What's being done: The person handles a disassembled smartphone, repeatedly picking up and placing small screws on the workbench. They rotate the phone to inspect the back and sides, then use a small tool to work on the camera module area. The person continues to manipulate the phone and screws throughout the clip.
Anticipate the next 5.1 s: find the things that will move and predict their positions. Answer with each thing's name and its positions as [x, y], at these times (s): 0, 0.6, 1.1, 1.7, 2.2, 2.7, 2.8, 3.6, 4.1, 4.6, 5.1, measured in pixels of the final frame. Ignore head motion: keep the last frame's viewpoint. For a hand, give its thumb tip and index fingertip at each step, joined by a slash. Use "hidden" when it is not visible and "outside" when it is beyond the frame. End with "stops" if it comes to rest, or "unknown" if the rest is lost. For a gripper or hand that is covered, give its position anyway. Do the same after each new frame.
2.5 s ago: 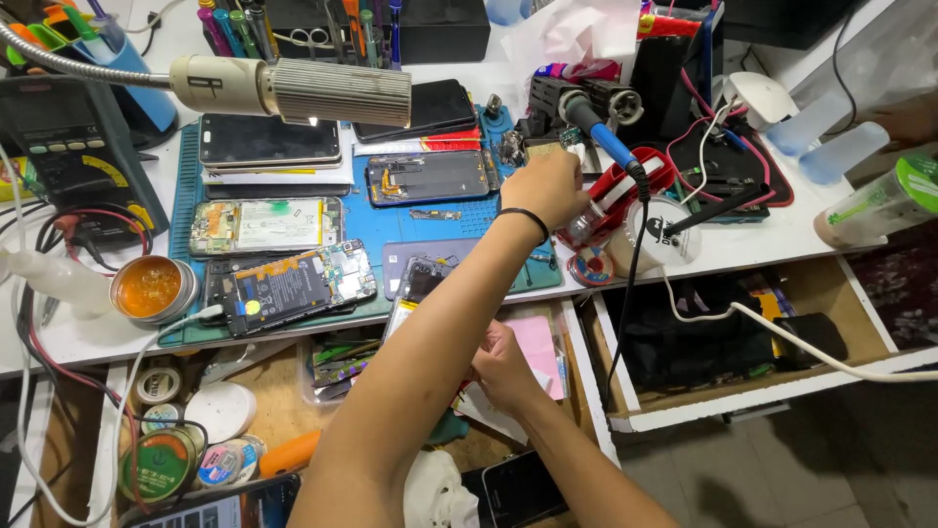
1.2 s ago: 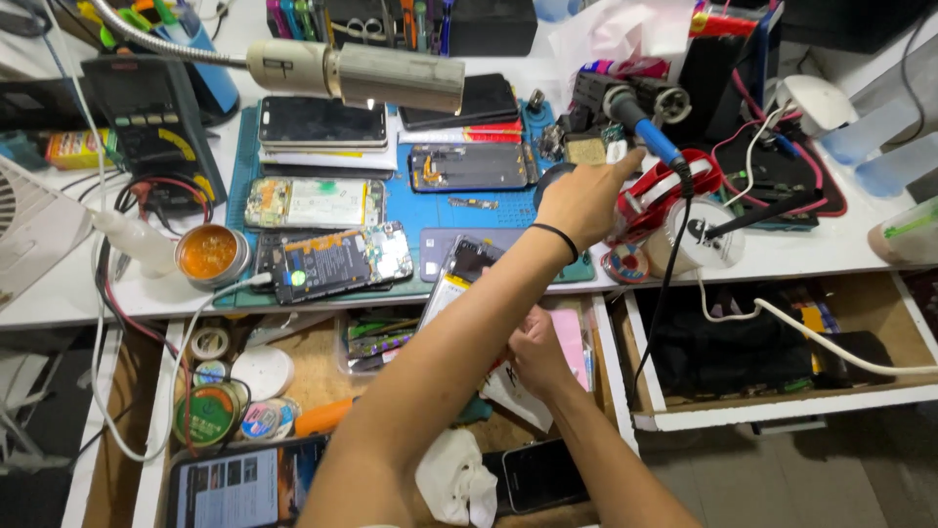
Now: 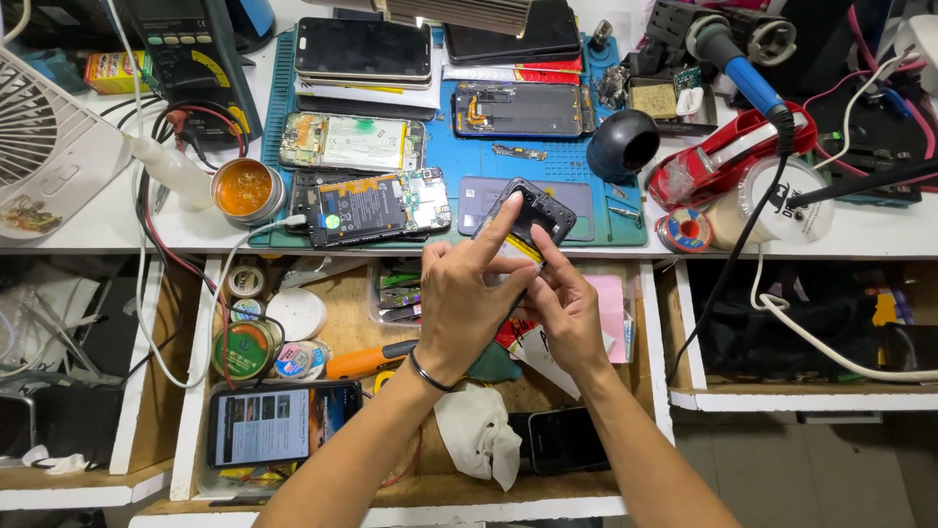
black smartphone with back cover removed: [511, 242] [511, 243] [500, 262] [499, 266] [504, 266] [500, 268] [500, 267] [521, 288] [522, 287] [510, 270] [502, 273]
left hand: [532, 270]/[517, 195] [530, 265]/[526, 207] [531, 265]/[442, 151] [483, 216]/[401, 136] [486, 250]/[488, 223] [482, 263]/[486, 230] [480, 279]/[486, 233] [494, 329]/[503, 269] [489, 306]/[499, 266] [523, 335]/[489, 268] [527, 333]/[501, 249]
right hand: [537, 280]/[544, 232] [532, 283]/[541, 232] [525, 286]/[534, 234] [535, 285]/[544, 233] [541, 284]/[550, 231] [537, 284]/[546, 230] [538, 282]/[546, 231] [555, 287]/[550, 237] [553, 287]/[555, 239] [530, 282]/[601, 224] [520, 290]/[540, 238]

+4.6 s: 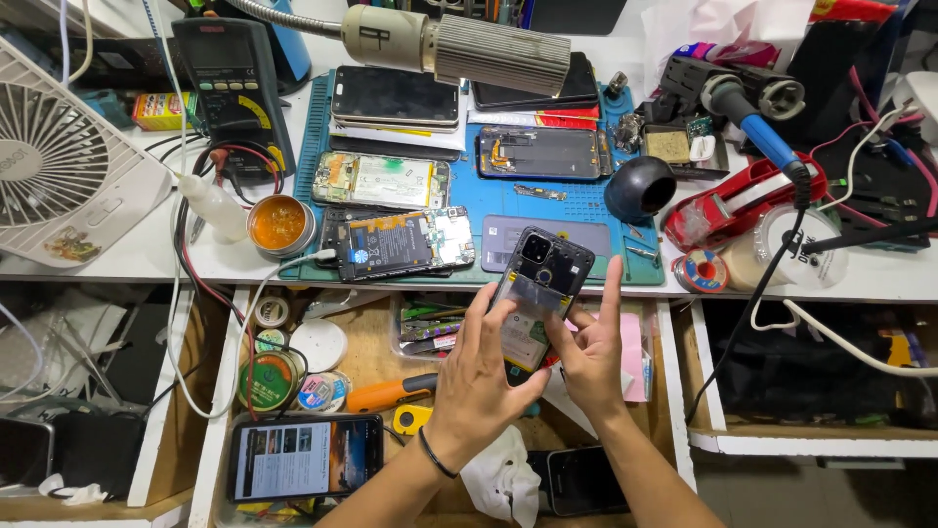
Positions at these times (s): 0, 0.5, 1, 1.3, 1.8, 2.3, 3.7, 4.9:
black smartphone with back cover removed: [533, 305] [524, 308] [538, 312] [537, 313] [579, 305] [600, 313] [520, 365] [577, 290]
left hand: [545, 370]/[515, 304] [549, 368]/[526, 286] [541, 370]/[540, 303] [538, 353]/[499, 272] [512, 340]/[524, 319] [523, 353]/[532, 338] [508, 364]/[518, 355] [525, 343]/[511, 298]
right hand: [552, 318]/[620, 263] [542, 325]/[560, 274] [558, 315]/[552, 287] [554, 311]/[559, 280] [608, 297]/[602, 261] [629, 311]/[628, 286] [527, 386]/[512, 368] [603, 296]/[590, 283]

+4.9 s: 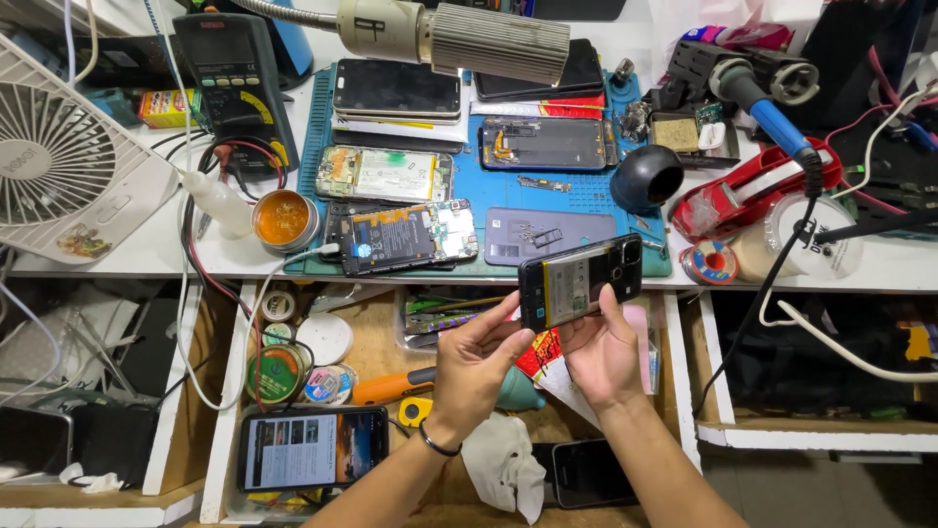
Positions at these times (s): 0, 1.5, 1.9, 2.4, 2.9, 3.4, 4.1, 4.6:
black smartphone with back cover removed: [580, 282] [571, 294] [553, 298] [558, 325] [605, 292] [593, 301] [569, 318] [562, 324]
left hand: [526, 335]/[513, 290] [556, 364]/[511, 272] [543, 368]/[543, 292] [526, 364]/[568, 347] [501, 332]/[536, 313] [538, 344]/[527, 318] [535, 343]/[531, 305] [525, 341]/[530, 316]
right hand: [607, 287]/[594, 274] [587, 296]/[587, 272] [594, 306]/[570, 278] [564, 345]/[520, 322] [610, 295]/[589, 281] [605, 304]/[587, 292] [562, 340]/[543, 322] [551, 345]/[541, 324]

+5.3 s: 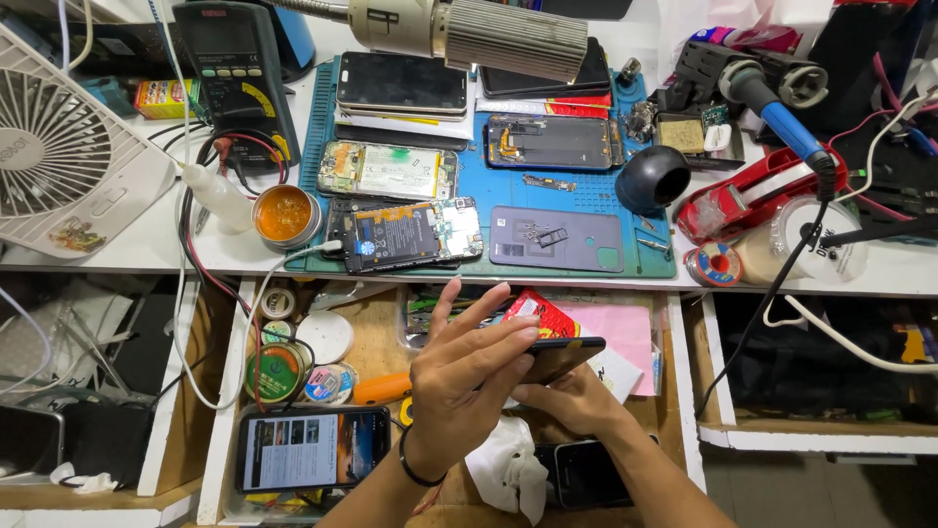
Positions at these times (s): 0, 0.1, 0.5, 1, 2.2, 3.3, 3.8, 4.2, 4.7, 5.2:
black smartphone with back cover removed: [539, 358] [537, 359] [534, 366] [524, 358] [604, 311] [598, 324] [598, 317] [617, 302] [631, 304] [646, 306]
left hand: [526, 354]/[532, 339] [517, 353]/[526, 338] [518, 355]/[530, 345] [532, 356]/[492, 270] [569, 377]/[575, 330] [595, 305]/[613, 283] [605, 315]/[610, 297] [641, 291]/[647, 274] [602, 314]/[600, 284] [598, 344]/[599, 319]
right hand: [514, 389]/[511, 380] [518, 393]/[516, 382] [519, 394]/[521, 377] [518, 382]/[516, 379] [612, 313]/[596, 300] [608, 313]/[599, 295] [605, 316]/[598, 297] [588, 329]/[592, 300] [634, 302]/[624, 286] [658, 306]/[644, 287]

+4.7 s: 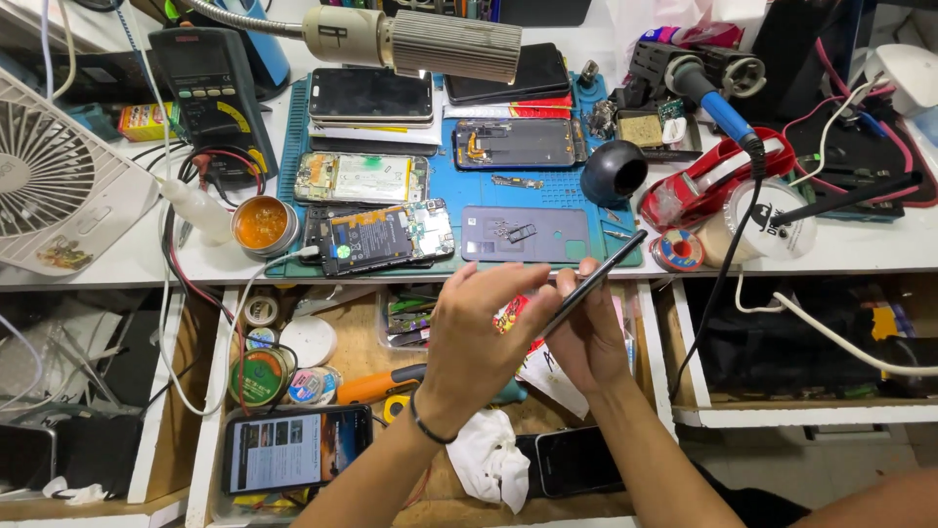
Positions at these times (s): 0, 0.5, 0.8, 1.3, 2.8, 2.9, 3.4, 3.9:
black smartphone with back cover removed: [588, 287] [602, 289] [610, 292] [611, 301] [529, 303] [539, 304] [608, 267] [611, 270]
left hand: [554, 294]/[553, 268] [554, 324]/[556, 302] [546, 359]/[541, 337] [567, 377]/[556, 356] [490, 347]/[503, 324] [501, 348]/[510, 324] [395, 284]/[406, 260] [459, 344]/[470, 308]
right hand: [595, 288]/[587, 274] [617, 290]/[605, 274] [624, 284]/[608, 271] [626, 292]/[603, 271] [542, 315]/[538, 261] [557, 302]/[537, 263] [641, 265]/[611, 236] [644, 271]/[613, 241]

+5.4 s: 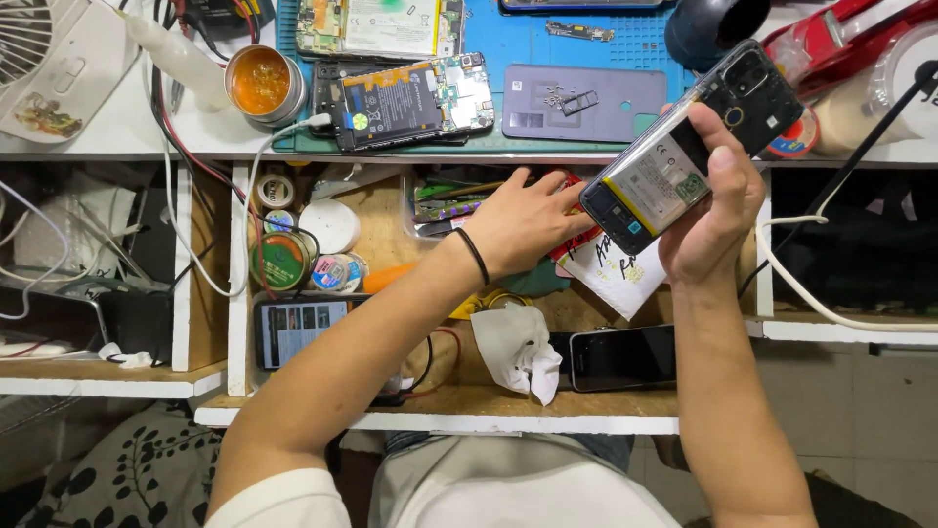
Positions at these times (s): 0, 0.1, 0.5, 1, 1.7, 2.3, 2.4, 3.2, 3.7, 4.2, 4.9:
black smartphone with back cover removed: [692, 148] [694, 147] [718, 149] [743, 151] [738, 150] [727, 151] [724, 153] [733, 153] [715, 155] [706, 156] [672, 167]
red and white packet with handwriting: [601, 257] [600, 253] [507, 236] [313, 156] [514, 235] [549, 286] [552, 291] [581, 289] [550, 296] stops
left hand: [553, 231]/[595, 218] [557, 230]/[584, 220] [447, 242]/[472, 214] [218, 213]/[258, 163] [437, 240]/[475, 206] [500, 240]/[478, 207] [519, 244]/[509, 236] [502, 300]/[486, 281] [419, 203]/[429, 206] [441, 189]/[439, 212] [452, 215]/[448, 192]
right hand: [719, 155]/[689, 114] [724, 151]/[695, 111] [774, 144]/[740, 104] [807, 153]/[783, 101] [802, 145]/[773, 100] [793, 147]/[761, 104] [786, 146]/[757, 106] [796, 152]/[770, 105] [776, 148]/[745, 110] [766, 147]/[732, 109] [715, 151]/[677, 113]

